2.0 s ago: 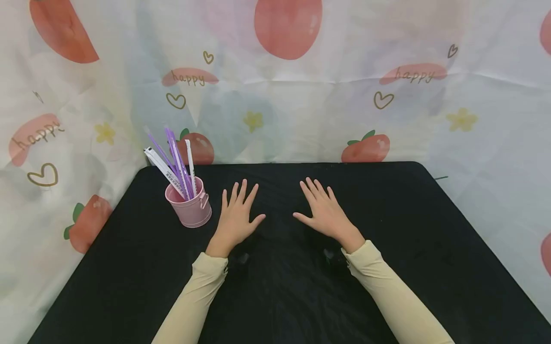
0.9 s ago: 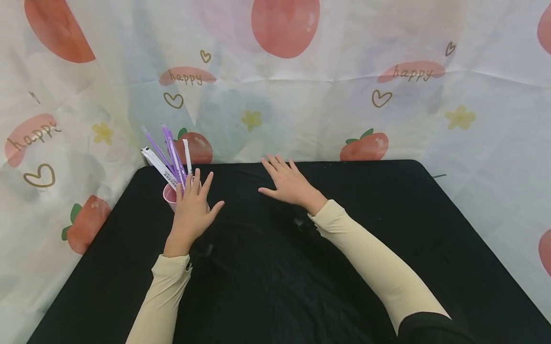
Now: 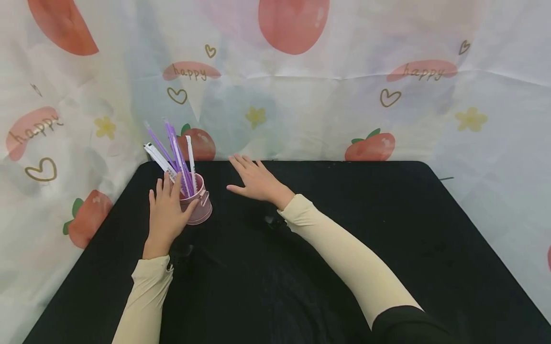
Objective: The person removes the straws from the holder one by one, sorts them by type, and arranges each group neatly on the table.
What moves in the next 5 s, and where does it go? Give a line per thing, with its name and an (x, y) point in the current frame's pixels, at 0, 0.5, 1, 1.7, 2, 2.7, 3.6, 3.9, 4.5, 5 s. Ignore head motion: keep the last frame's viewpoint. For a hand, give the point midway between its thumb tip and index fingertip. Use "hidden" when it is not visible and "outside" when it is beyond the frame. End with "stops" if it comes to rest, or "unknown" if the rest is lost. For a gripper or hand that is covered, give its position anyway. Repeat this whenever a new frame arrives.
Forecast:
white paper-wrapped straw: (192, 165) (192, 165) (192, 165) (201, 164) (198, 165) (196, 166) (222, 130) (250, 143) (288, 167) (274, 182)
left hand: (200, 187) (187, 188) (193, 190) (198, 189) stops

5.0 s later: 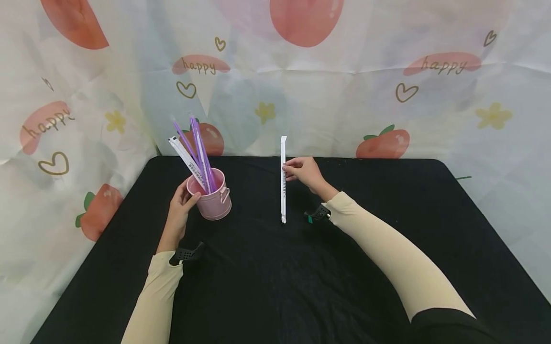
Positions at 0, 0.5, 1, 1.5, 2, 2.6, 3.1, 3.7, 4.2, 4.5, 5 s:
white paper-wrapped straw: (283, 180) (272, 187) (268, 193) (267, 197) stops
right hand: (293, 168) (281, 175) (279, 181) (278, 186) (278, 187) (279, 186) (277, 184) (276, 171) (264, 165) (255, 161) (239, 157)

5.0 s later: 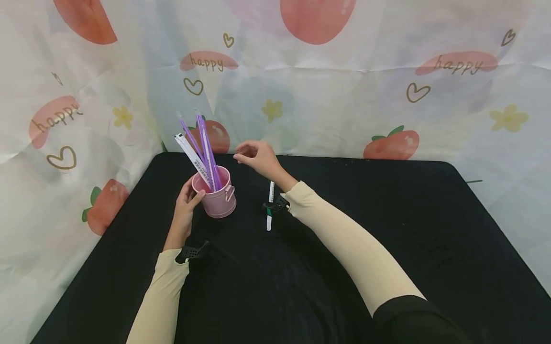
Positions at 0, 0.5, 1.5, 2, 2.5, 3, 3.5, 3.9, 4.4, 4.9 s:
right hand: (245, 155) (231, 154) (220, 161) (214, 168) (211, 171) (212, 173) (214, 173) (210, 176) stops

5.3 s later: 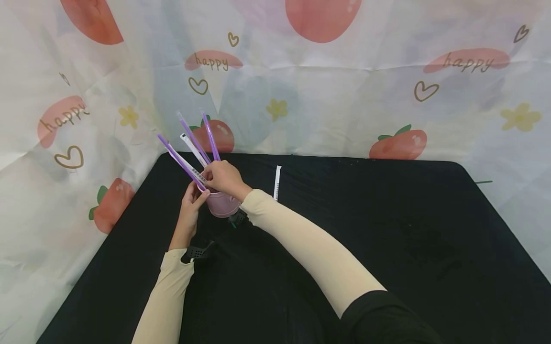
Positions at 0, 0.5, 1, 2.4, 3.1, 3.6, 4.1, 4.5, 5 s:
white paper-wrapped straw: (198, 156) (199, 152) (204, 143) (284, 147) (291, 186) (288, 193) (287, 196) stops
right hand: (215, 181) (214, 166) (214, 148) (290, 155) (298, 186) (297, 191) (294, 194) stops

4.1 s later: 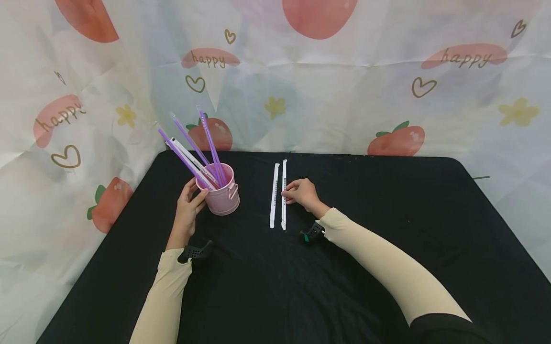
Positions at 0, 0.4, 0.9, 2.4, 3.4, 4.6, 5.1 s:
white paper-wrapped straw: (284, 194) (283, 196) (283, 197) (280, 207) stops
right hand: (293, 192) (293, 193) (293, 193) (274, 168) (216, 165) (205, 168) (207, 166)

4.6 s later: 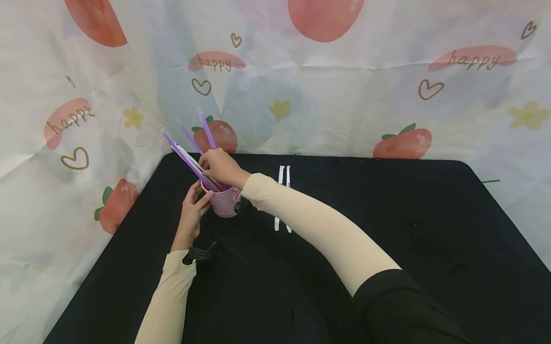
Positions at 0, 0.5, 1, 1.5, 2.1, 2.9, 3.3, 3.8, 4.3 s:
white paper-wrapped straw: (195, 164) (195, 164) (198, 163) (200, 166) (201, 154) (214, 122) (247, 119) (297, 155) (306, 187)
right hand: (211, 170) (213, 168) (215, 171) (221, 178) (217, 165) (222, 131) (255, 129) (303, 160) (313, 185)

